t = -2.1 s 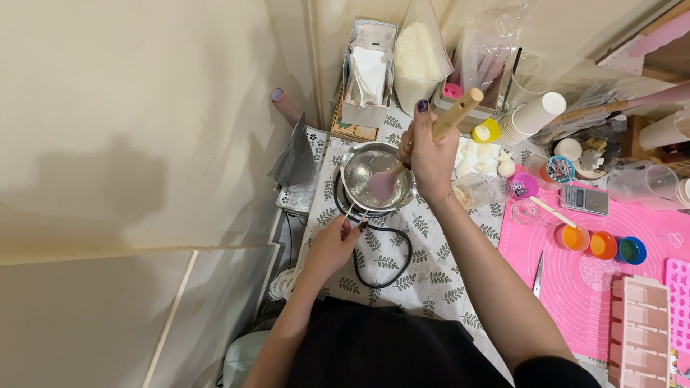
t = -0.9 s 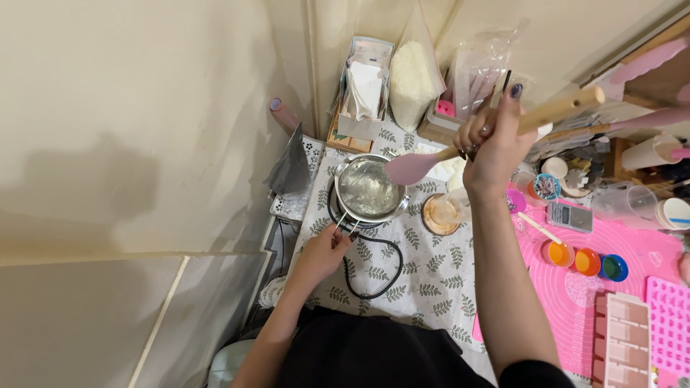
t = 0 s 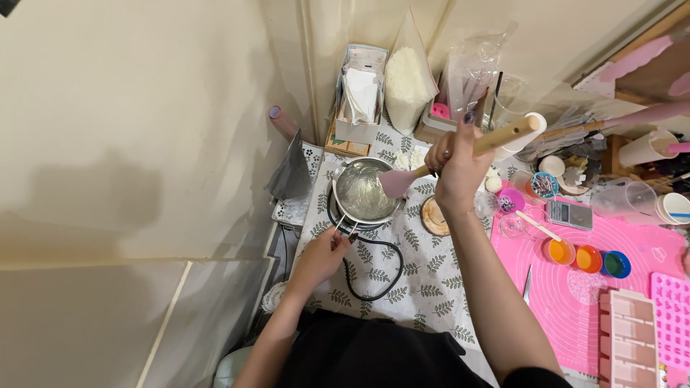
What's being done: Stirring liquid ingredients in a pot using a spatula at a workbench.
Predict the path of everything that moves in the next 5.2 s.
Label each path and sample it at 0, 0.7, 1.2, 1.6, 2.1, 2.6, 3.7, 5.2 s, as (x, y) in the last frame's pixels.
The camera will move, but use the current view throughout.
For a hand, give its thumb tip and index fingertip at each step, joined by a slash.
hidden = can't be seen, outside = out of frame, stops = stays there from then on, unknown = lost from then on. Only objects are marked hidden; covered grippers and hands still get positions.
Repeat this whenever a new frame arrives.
pink spatula with wooden handle: (444, 161) (457, 165) (455, 159) (437, 160) (462, 182) (461, 195) (464, 191) (452, 186)
right hand: (466, 119)/(455, 142) (488, 122)/(473, 152) (477, 120)/(464, 149) (443, 128)/(434, 155) (491, 154)/(478, 178) (501, 175)/(489, 197) (502, 171)/(492, 193) (497, 164)/(486, 186)

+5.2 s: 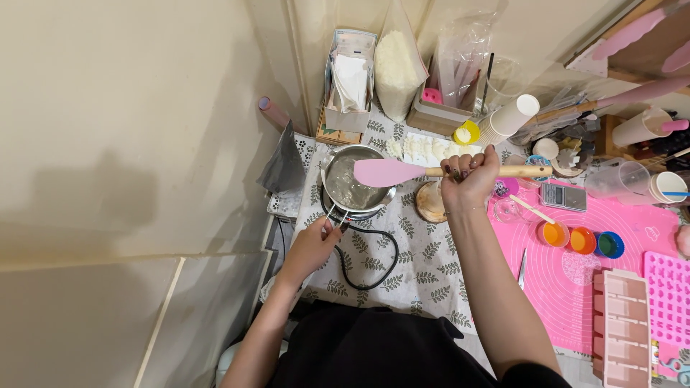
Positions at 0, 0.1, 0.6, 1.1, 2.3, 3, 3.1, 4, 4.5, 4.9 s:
pink spatula with wooden handle: (445, 171) (448, 175) (447, 170) (435, 166) (418, 159) (431, 144) (418, 153) (414, 153) (444, 134) (400, 146)
right hand: (491, 146)/(480, 170) (493, 152)/(480, 173) (497, 139)/(478, 166) (463, 131)/(446, 167) (434, 119)/(426, 156) (445, 104)/(434, 143) (427, 115)/(420, 149) (419, 120)/(414, 154) (450, 89)/(441, 129) (389, 116)/(390, 149)

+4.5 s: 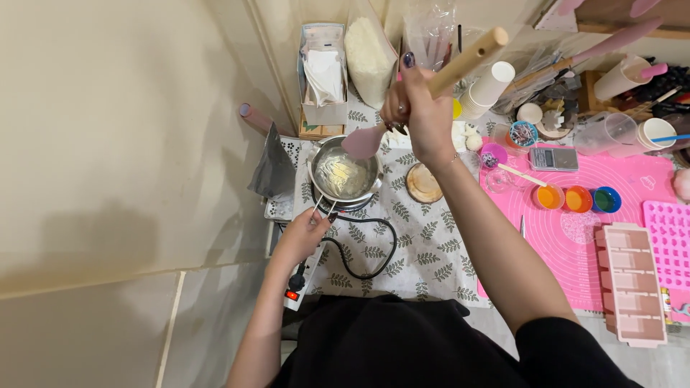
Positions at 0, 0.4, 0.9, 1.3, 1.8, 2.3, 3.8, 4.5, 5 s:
pink spatula with wooden handle: (410, 109) (372, 128) (364, 133) (369, 135) (365, 139) (362, 144) (374, 137) (403, 147) (402, 127)
right hand: (407, 63)/(407, 105) (356, 100)/(363, 133) (346, 108)/(353, 142) (351, 112)/(358, 145) (344, 120)/(352, 151) (341, 127)/(348, 154) (359, 114)/(361, 147) (399, 122)/(394, 153) (399, 93)/(404, 124)

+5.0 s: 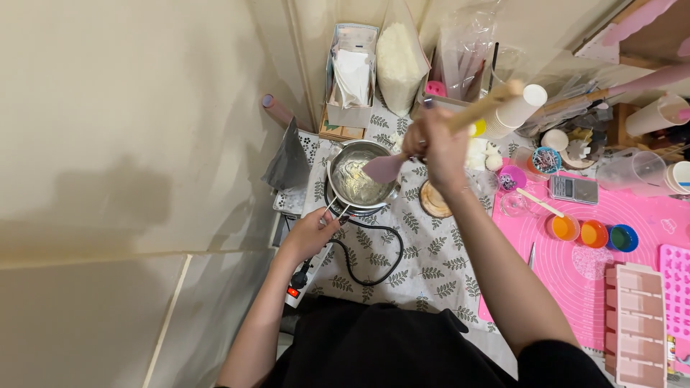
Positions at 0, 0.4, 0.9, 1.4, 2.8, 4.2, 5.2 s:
pink spatula with wooden handle: (431, 139) (398, 146) (411, 173) (461, 124) (424, 133) (381, 143) (411, 146)
right hand: (433, 105)/(433, 136) (382, 122)/(383, 152) (402, 149)/(399, 179) (469, 86)/(470, 121) (430, 101)/(428, 129) (364, 123)/(367, 153) (403, 119)/(403, 153)

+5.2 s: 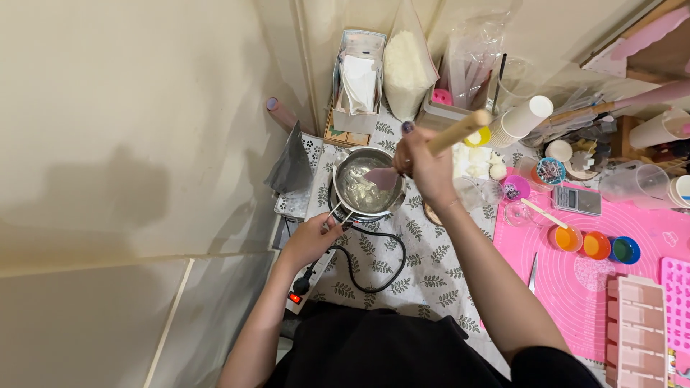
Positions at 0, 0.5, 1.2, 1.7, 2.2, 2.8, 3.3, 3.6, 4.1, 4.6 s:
pink spatula with wooden handle: (420, 153) (396, 164) (404, 201) (404, 186) (419, 199) (407, 161) (410, 229) (427, 176) (398, 201) (414, 202)
right hand: (413, 126)/(412, 160) (382, 142)/(383, 170) (394, 178)/(395, 204) (392, 166)/(390, 189) (422, 176)/(411, 203) (397, 135)/(394, 160) (407, 206)/(397, 229) (424, 151)/(419, 172) (379, 190)/(387, 204) (402, 187)/(401, 207)

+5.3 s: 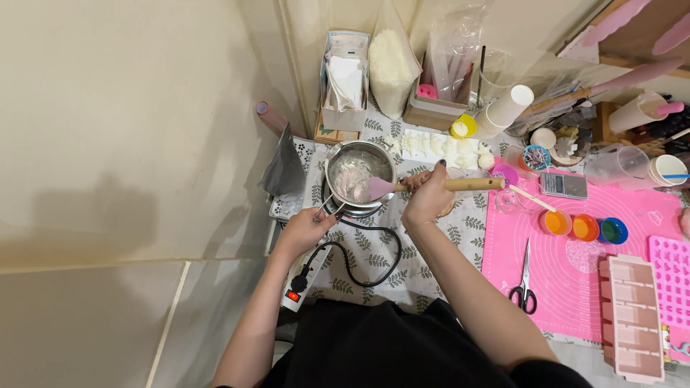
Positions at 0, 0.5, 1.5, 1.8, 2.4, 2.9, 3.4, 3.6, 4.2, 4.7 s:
pink spatula with wooden handle: (429, 185) (422, 171) (396, 132) (386, 137) (381, 164) (386, 200) (421, 135) (415, 127) (374, 141) (392, 174)
right hand: (442, 162)/(430, 181) (420, 142)/(419, 169) (391, 105)/(390, 133) (375, 113)/(373, 137) (368, 143)/(369, 168) (381, 179)/(376, 201) (425, 105)/(427, 132) (411, 96)/(413, 125) (363, 123)/(364, 147) (394, 151)/(390, 173)

